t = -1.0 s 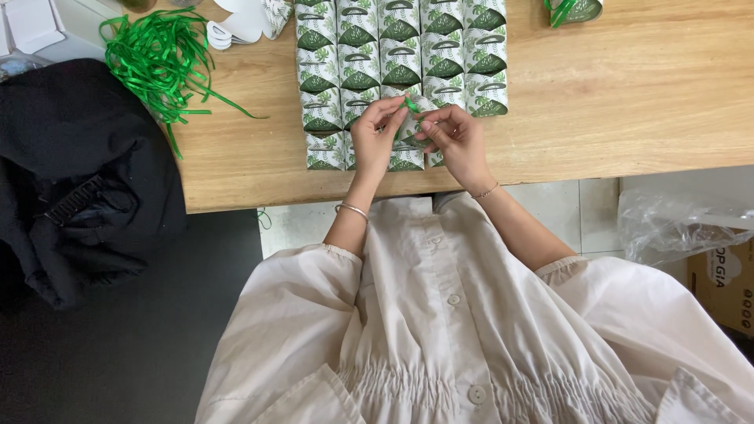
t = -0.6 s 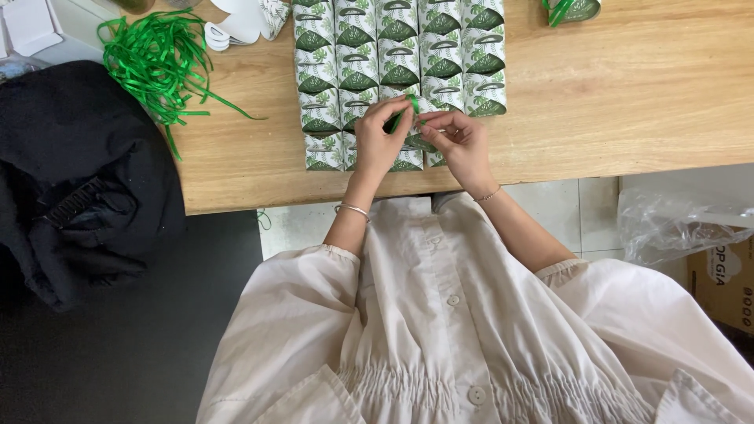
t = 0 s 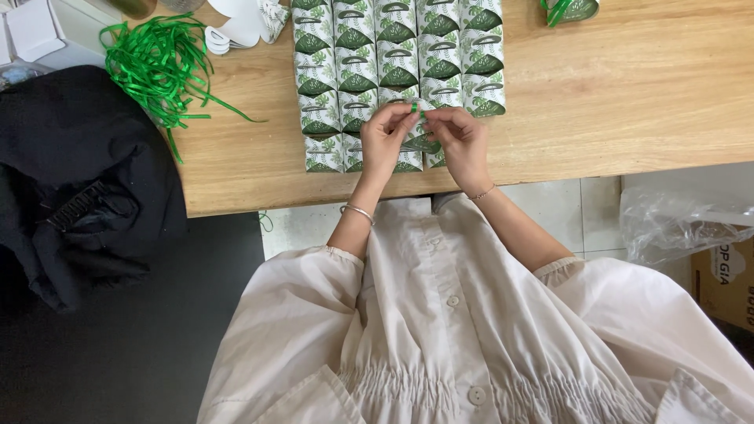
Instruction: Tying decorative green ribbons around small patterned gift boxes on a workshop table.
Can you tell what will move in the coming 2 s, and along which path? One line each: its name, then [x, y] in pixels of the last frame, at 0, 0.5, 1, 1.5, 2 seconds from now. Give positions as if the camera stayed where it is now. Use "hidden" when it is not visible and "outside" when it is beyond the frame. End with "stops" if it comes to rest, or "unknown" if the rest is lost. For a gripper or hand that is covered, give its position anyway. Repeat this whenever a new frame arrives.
green satin ribbon: [415, 108] [425, 114] [428, 119] [423, 114] hidden

